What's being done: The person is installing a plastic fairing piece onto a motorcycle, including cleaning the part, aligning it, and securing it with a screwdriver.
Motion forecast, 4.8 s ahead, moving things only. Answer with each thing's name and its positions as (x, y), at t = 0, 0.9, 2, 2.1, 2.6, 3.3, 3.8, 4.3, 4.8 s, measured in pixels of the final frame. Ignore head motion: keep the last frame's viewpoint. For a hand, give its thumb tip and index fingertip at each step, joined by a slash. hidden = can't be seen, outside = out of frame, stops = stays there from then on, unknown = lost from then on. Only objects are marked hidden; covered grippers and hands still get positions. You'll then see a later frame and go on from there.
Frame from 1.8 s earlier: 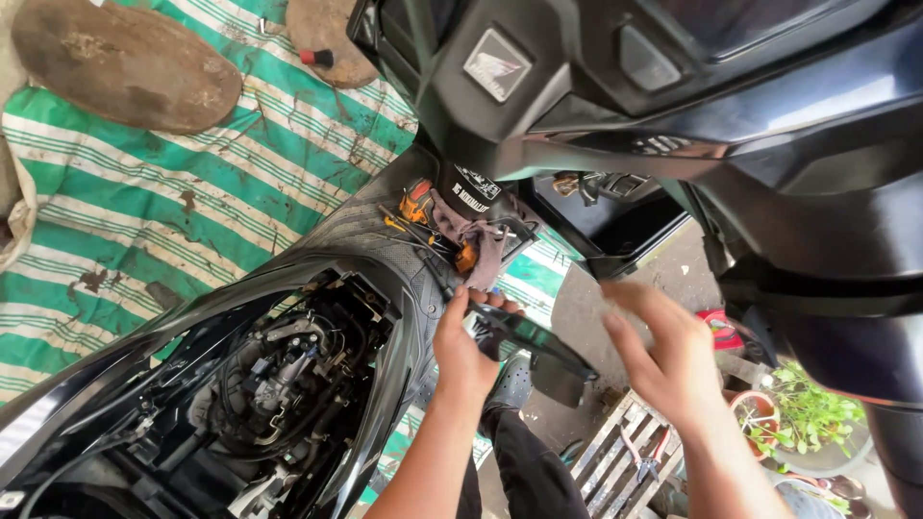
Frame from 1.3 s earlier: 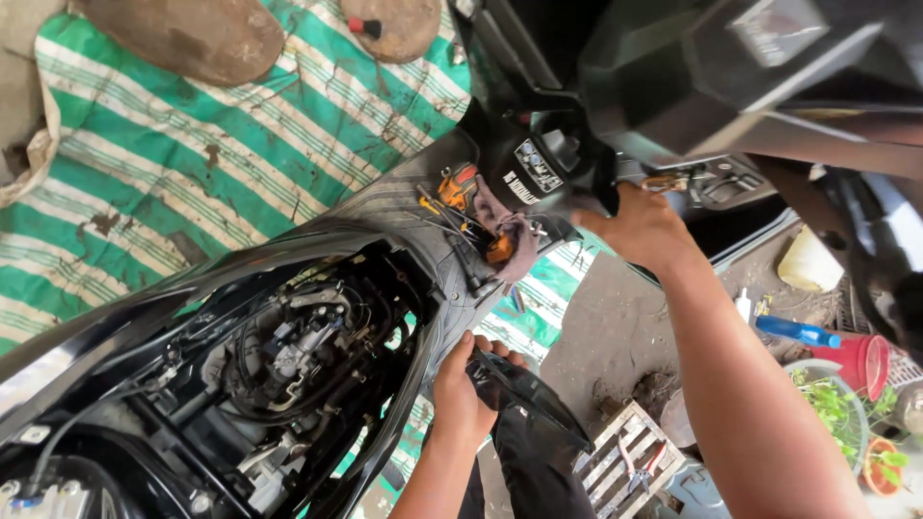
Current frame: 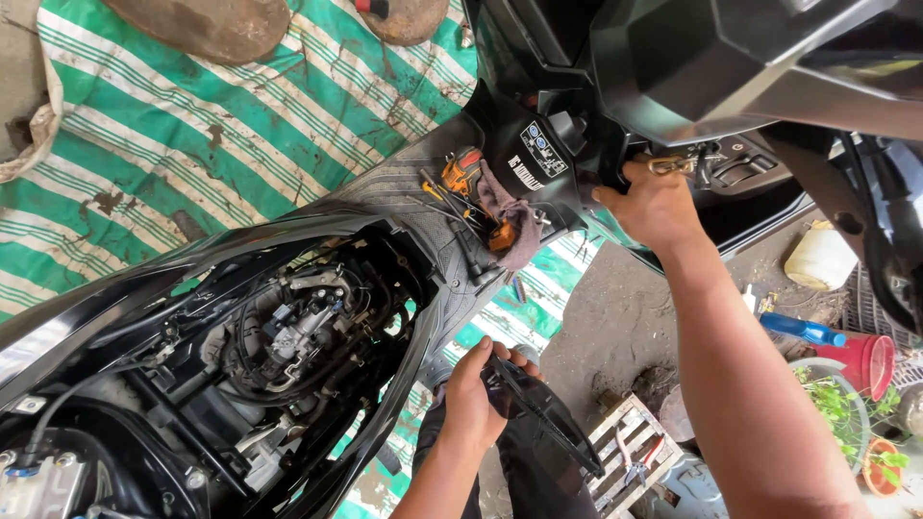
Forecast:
black plastic fairing cover: (542, 412) (558, 393) (561, 364) (569, 356) (710, 271) (721, 232) (721, 229) (694, 206) hidden
left hand: (484, 341)/(503, 356) (495, 318)/(518, 335) (494, 292)/(516, 309) (501, 279)/(524, 295) (607, 188)/(653, 201) (599, 202)/(619, 191) (565, 228)/(575, 223) (481, 332)/(489, 323) (465, 283)/(467, 276)
right hand: (595, 193)/(622, 185) (606, 195)/(629, 185) (671, 211)/(661, 217) (700, 254)/(679, 236) (746, 299)/(755, 279) (738, 265)/(753, 261) (725, 267)/(738, 270) (703, 306)/(686, 299) (564, 390)/(556, 394)

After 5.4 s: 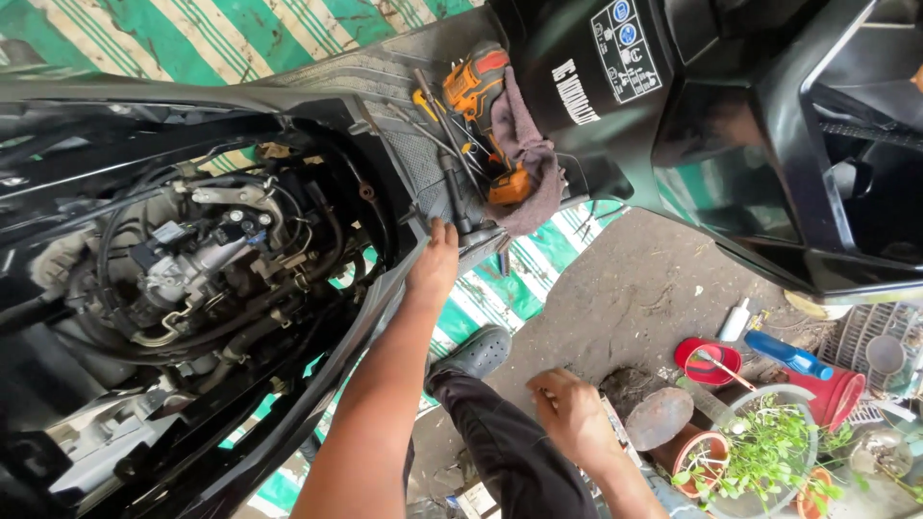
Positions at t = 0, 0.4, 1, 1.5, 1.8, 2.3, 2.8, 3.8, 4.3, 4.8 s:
left hand: (442, 255)/(447, 229) (472, 302)/(502, 315) (443, 382)/(452, 381) (457, 418)/(468, 422) (456, 426)/(468, 429) (454, 451)/(463, 446) (436, 473)/(452, 461) outside outside outside
right hand: (538, 393)/(527, 389) (504, 370)/(486, 320) (475, 174)/(474, 171) (483, 165)/(482, 169) (488, 164)/(494, 161) (499, 160)/(506, 156) (491, 156)/(498, 159) outside outside outside

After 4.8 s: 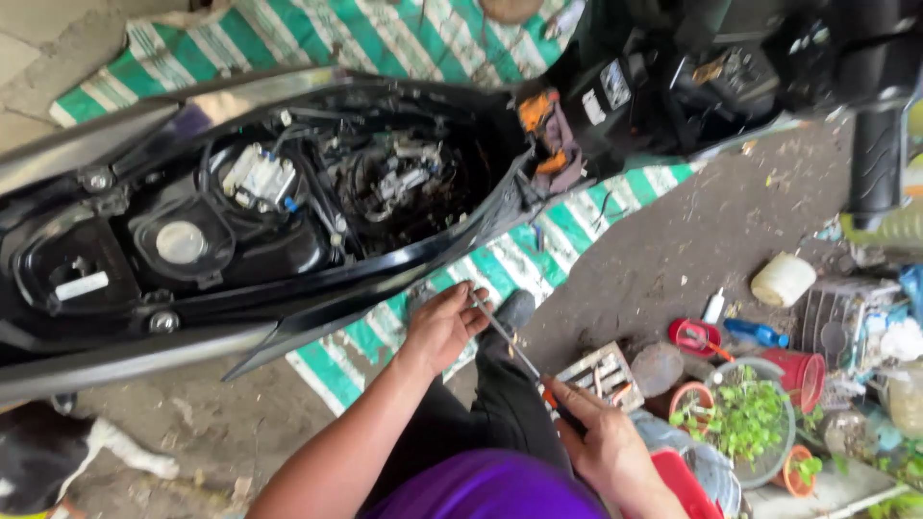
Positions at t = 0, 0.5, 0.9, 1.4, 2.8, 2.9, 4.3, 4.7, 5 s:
orange and black screwdriver: (537, 378) (544, 352) (544, 354) (506, 300) (525, 344) (524, 342) (502, 302) (528, 324) (525, 328)
left hand: (465, 284)/(473, 286) (472, 260)/(480, 261) (467, 258)/(477, 260) (460, 243)/(466, 244) (460, 269)/(471, 273) (459, 268)/(469, 272) (460, 248)/(466, 238) (490, 252)/(502, 245) (488, 248)/(506, 250)
right hand: (555, 419)/(545, 380) (565, 392)/(552, 354) (566, 391)/(558, 355) (523, 326)/(520, 311) (554, 375)/(541, 356) (553, 373)/(540, 353) (518, 338)/(516, 309) (541, 372)/(539, 339) (536, 371)/(536, 342)

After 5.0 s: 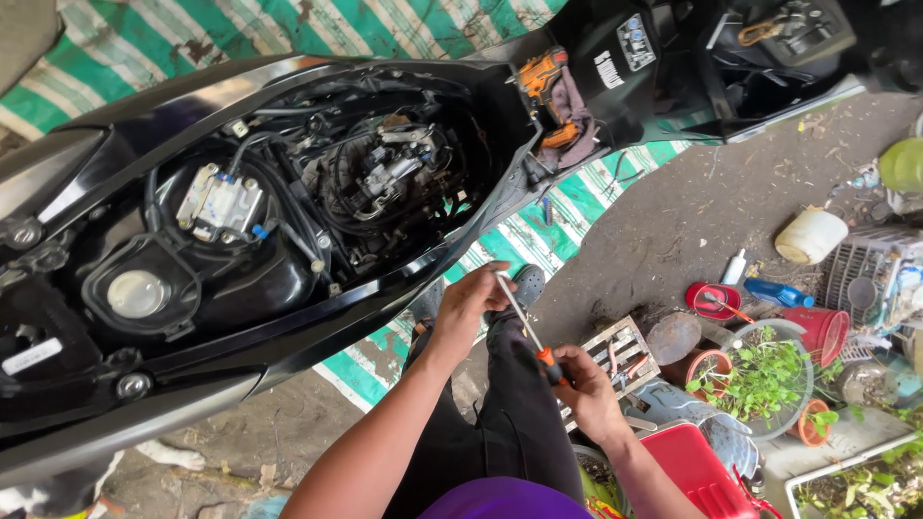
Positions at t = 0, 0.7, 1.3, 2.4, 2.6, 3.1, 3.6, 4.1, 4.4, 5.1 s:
orange and black screwdriver: (538, 345) (557, 359) (539, 355) (530, 263) (531, 260) (533, 312) (526, 351) (546, 377) (540, 387) (534, 390)
left hand: (492, 275)/(512, 271) (507, 271)/(516, 279) (484, 265)/(497, 264) (499, 204)/(500, 209) (498, 206)/(503, 210) (526, 240)/(531, 251) (510, 283)/(512, 289) (465, 285)/(466, 284) (466, 300)/(470, 295) (458, 304)/(463, 296)
right hand: (552, 391)/(550, 361) (580, 407)/(566, 381) (571, 392)/(552, 372) (518, 166)/(519, 170) (522, 169)/(525, 170) (538, 254)/(538, 254) (518, 334)/(508, 313) (563, 424)/(557, 387) (560, 429)/(557, 383) (553, 430)/(548, 385)

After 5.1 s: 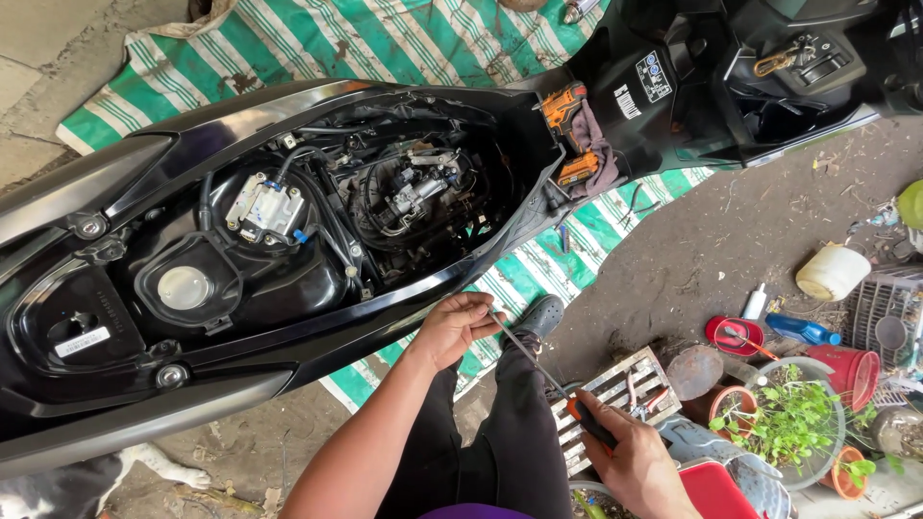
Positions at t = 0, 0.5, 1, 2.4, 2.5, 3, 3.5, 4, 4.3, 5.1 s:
orange and black screwdriver: (564, 395) (554, 381) (528, 329) (528, 302) (527, 302) (527, 299) (525, 303) (526, 312) (524, 310) (521, 306)
small metal screw: (499, 316) (495, 305) (481, 259) (477, 253) (476, 253) (478, 255) (477, 254) (479, 258) (477, 256) hidden
left hand: (487, 308)/(492, 301) (491, 298)/(493, 292) (478, 262)/(485, 256) (515, 289)/(519, 289) (516, 286)/(519, 289) (519, 284)/(520, 283) (526, 293)/(532, 292) (530, 305)/(536, 299) (527, 298)/(544, 300) (465, 263)/(474, 237)
right hand: (585, 437)/(579, 391) (584, 432)/(579, 400) (548, 366)/(544, 344) (548, 355)/(556, 312) (557, 353)/(555, 322) (540, 363)/(574, 314) (547, 348)/(579, 353) (543, 356)/(569, 337) (546, 351)/(568, 364) (534, 351)/(547, 319)

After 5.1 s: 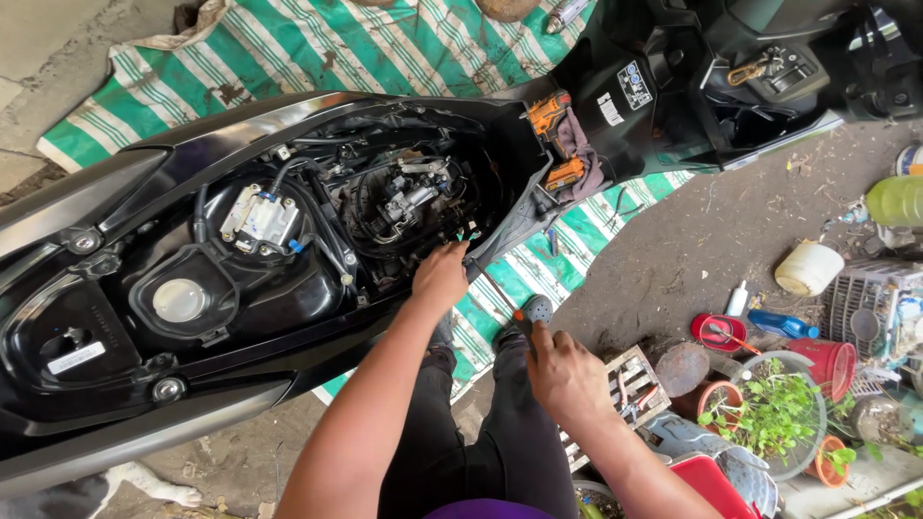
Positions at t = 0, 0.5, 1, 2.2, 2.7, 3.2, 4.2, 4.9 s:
orange and black screwdriver: (515, 310) (518, 314) (523, 310) (638, 308) (629, 298) (632, 325) (647, 471) (601, 343)
left hand: (459, 270)/(467, 243) (469, 258)/(469, 249) (470, 253)/(469, 250) unknown
right hand: (529, 353)/(541, 322) (527, 338)/(532, 343) (536, 337)/(530, 339) (609, 280)/(608, 282) (605, 273)/(603, 279) (605, 283)/(602, 286) (599, 390)/(597, 403) (581, 291)/(568, 288)

